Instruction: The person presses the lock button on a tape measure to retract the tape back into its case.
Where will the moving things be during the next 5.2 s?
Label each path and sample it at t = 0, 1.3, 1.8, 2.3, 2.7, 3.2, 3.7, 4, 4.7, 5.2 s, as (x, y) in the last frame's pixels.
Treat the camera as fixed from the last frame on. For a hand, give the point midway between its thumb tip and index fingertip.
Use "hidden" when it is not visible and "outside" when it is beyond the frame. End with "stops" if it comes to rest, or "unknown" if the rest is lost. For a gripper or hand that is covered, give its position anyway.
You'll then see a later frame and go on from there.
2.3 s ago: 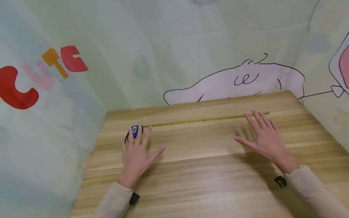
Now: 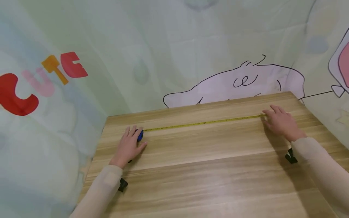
blue tape measure with yellow tape: (139, 135) (137, 137) (138, 140) (135, 142) (133, 141) (133, 145) (133, 146) (134, 145) (134, 147) (133, 149)
left hand: (138, 134) (136, 135) (138, 139) (136, 140) (135, 138) (135, 144) (135, 145) (135, 146) (136, 150) (133, 154)
right hand: (256, 116) (263, 117) (266, 116) (273, 114) (278, 114) (278, 115) (278, 119) (278, 122) (279, 121) (284, 123)

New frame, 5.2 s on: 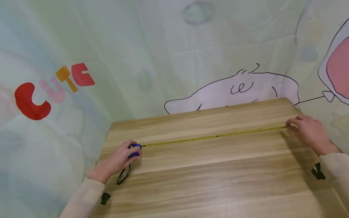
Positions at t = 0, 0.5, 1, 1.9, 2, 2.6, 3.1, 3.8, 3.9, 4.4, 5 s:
blue tape measure with yellow tape: (135, 151) (135, 151) (135, 152) (144, 153) (145, 153) (153, 152) (158, 151) (163, 152) (163, 153) (166, 154) (174, 154)
left hand: (135, 156) (136, 147) (134, 151) (145, 152) (147, 152) (153, 151) (158, 150) (163, 151) (163, 152) (166, 153) (174, 153)
right hand: (279, 127) (280, 127) (278, 127) (266, 130) (265, 130) (252, 132) (246, 133) (235, 136) (233, 137) (227, 139) (220, 141)

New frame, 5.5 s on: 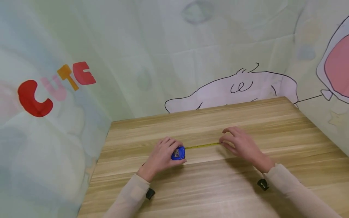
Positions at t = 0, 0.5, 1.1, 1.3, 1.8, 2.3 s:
blue tape measure with yellow tape: (178, 153) (181, 152) (185, 150) (187, 150) (189, 151) (190, 156)
left hand: (178, 153) (181, 151) (185, 150) (186, 150) (188, 151) (189, 156)
right hand: (214, 142) (206, 143) (199, 144) (199, 144) (200, 140) (201, 142)

